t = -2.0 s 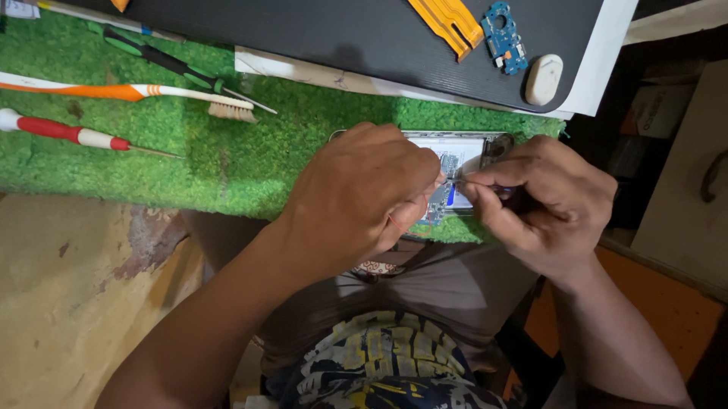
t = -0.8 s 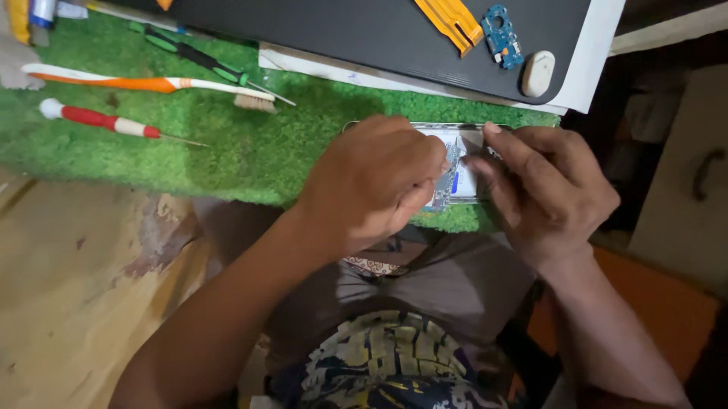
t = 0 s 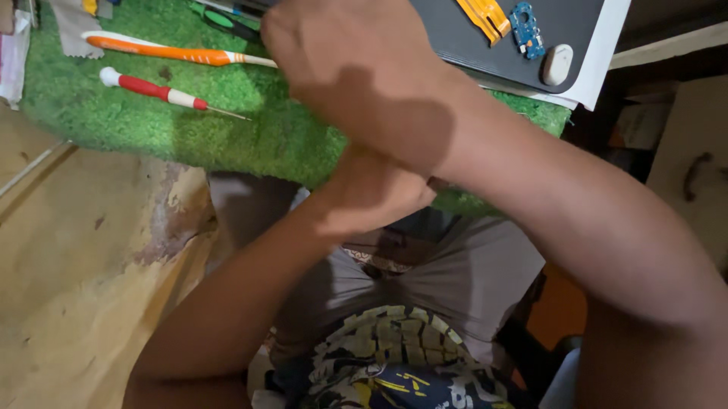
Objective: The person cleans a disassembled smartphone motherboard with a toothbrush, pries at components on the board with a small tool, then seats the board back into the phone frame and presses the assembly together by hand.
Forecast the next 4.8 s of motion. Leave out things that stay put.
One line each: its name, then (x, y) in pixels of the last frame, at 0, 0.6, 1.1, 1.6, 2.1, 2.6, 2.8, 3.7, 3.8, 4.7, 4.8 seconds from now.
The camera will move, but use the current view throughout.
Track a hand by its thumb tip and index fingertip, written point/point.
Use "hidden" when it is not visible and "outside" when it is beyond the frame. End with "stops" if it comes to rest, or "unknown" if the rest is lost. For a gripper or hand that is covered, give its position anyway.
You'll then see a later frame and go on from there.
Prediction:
orange and white toothbrush: (193, 55) (193, 55) (293, 76) (260, 81) (706, 151) (618, 192) (566, 184) (533, 198) (540, 180) (535, 183) (525, 186)
left hand: (434, 177)/(434, 154) (448, 162)/(444, 147) (448, 170)/(447, 142) (439, 175)/(443, 157) (439, 168)/(436, 158) (442, 165)/(440, 154) stops
right hand: (299, 53)/(297, 47) (445, 62)/(457, 52) (360, 61)/(365, 50) (331, 68)/(337, 43) (603, 159)/(636, 81) outside/(624, 134) (545, 185)/(554, 130) (530, 197)/(510, 179) (539, 186)/(520, 171) (540, 184)/(517, 168) (538, 194)/(515, 176)

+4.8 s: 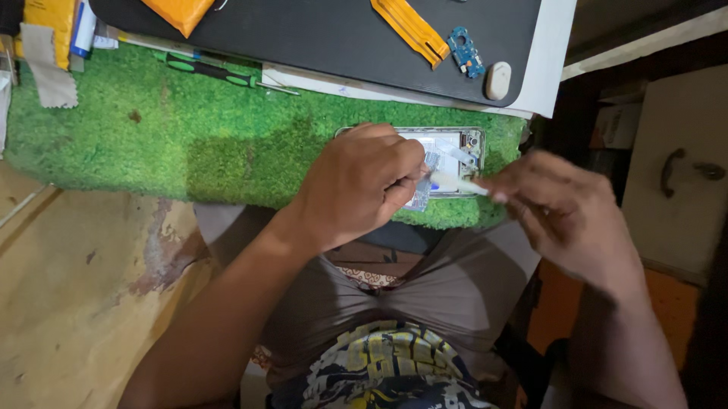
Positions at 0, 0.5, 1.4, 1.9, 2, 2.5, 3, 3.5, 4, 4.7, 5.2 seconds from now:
orange and white toothbrush: (498, 195) (497, 200) (506, 187) (506, 187) (499, 194) (476, 135) (314, 119) stops
small blade tool with blue grip: (461, 156) (461, 156) (461, 156) (461, 156) (461, 156) (461, 156) (461, 156) (461, 156) (465, 139) (463, 136) hidden
left hand: (416, 180)/(409, 170) (413, 181)/(409, 169) (415, 181)/(410, 167) (415, 180)/(409, 166) (417, 178)/(409, 168) (417, 177)/(408, 168) (415, 179)/(409, 174) (417, 175)/(412, 167) (416, 171)/(414, 160) (412, 185)/(418, 172) (407, 202)/(413, 189)
right hand: (515, 201)/(489, 186) (508, 206)/(482, 186) (515, 189)/(493, 174) (512, 189)/(493, 173) (504, 197)/(485, 180) (496, 148)/(470, 119) (437, 65)/(415, 40) (464, 151)/(482, 135) (459, 158)/(473, 136) (458, 159)/(469, 149) (455, 180)/(453, 159)

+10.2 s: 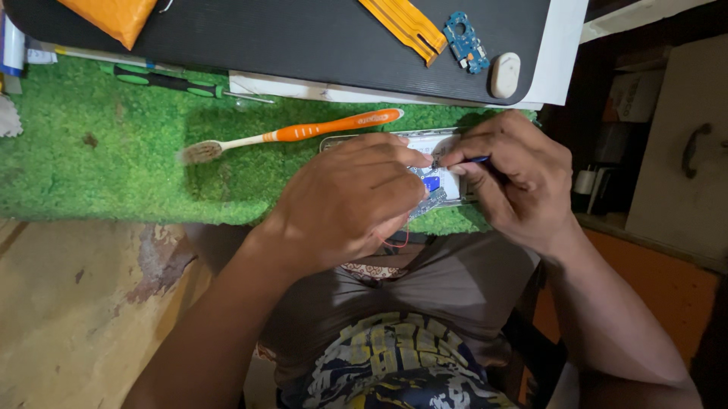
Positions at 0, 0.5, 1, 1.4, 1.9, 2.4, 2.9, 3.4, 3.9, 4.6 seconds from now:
left hand: (406, 208)/(411, 195) (409, 207)/(412, 195) (413, 203)/(412, 194) (415, 204)/(410, 195) (415, 203)/(410, 194) (413, 202)/(411, 194) (413, 201)/(412, 193) (413, 205)/(411, 194) (411, 199)/(401, 192) (412, 193)/(416, 171)

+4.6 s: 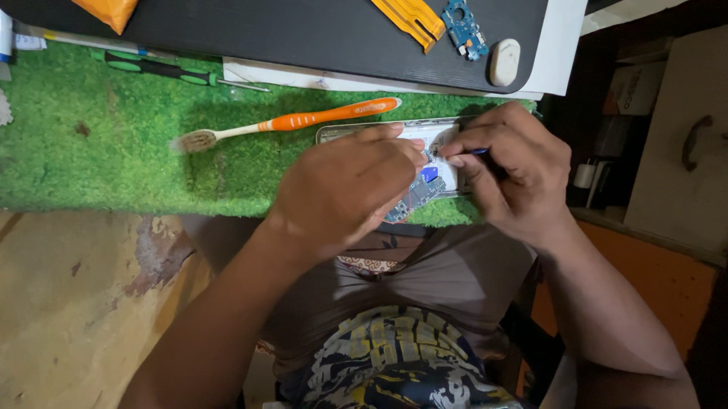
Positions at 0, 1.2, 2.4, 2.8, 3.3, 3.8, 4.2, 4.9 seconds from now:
blue smartphone motherboard: (417, 191) (419, 190) (405, 178) (405, 178) (405, 178) (405, 178) (405, 178) (416, 176)
small blade tool with blue grip: (472, 151) (470, 151) (490, 140) (489, 141) (489, 139) (494, 138) (508, 133) (502, 159)
thin red antenna wire: hidden (395, 225) (335, 34) (365, 42) outside (360, 49) (354, 41) (354, 41)
yellow flex ribbon cable: (408, 16) (408, 16) (408, 16) (408, 16) (408, 16) outside (427, 7) (427, 7)
left hand: (410, 185)/(414, 162) (410, 190)/(412, 175) (309, 59)/(327, 16) (333, 49)/outside (335, 49)/outside (308, 83)/outside (338, 90)/(326, 48) (414, 205)/(409, 156)
right hand: (451, 151)/(451, 145) (450, 148)/(449, 142) (465, 140)/(468, 133) (464, 141)/(467, 134) (464, 140)/(465, 133) (468, 138)/(470, 131) (476, 131)/(482, 125) (520, 120)/(516, 117)

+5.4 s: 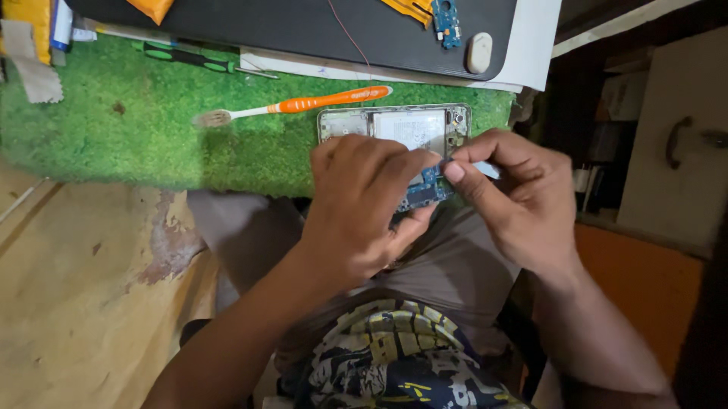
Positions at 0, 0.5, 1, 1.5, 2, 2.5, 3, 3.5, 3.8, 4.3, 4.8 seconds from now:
blue smartphone motherboard: (421, 190) (415, 189) (404, 170) stops
small blade tool with blue grip: (483, 169) (477, 150) (471, 131) (458, 156) (451, 133) (465, 150) stops
left hand: (429, 210)/(433, 156) (430, 217)/(423, 162) (409, 200)/(406, 143) (406, 198)/(406, 140) stops
right hand: (456, 168)/(455, 168) (462, 163)/(454, 170) (480, 140)/(477, 120) (445, 157)/(445, 141) (457, 147)/(456, 127) (458, 150)/(451, 142) (462, 151)/(447, 146) stops

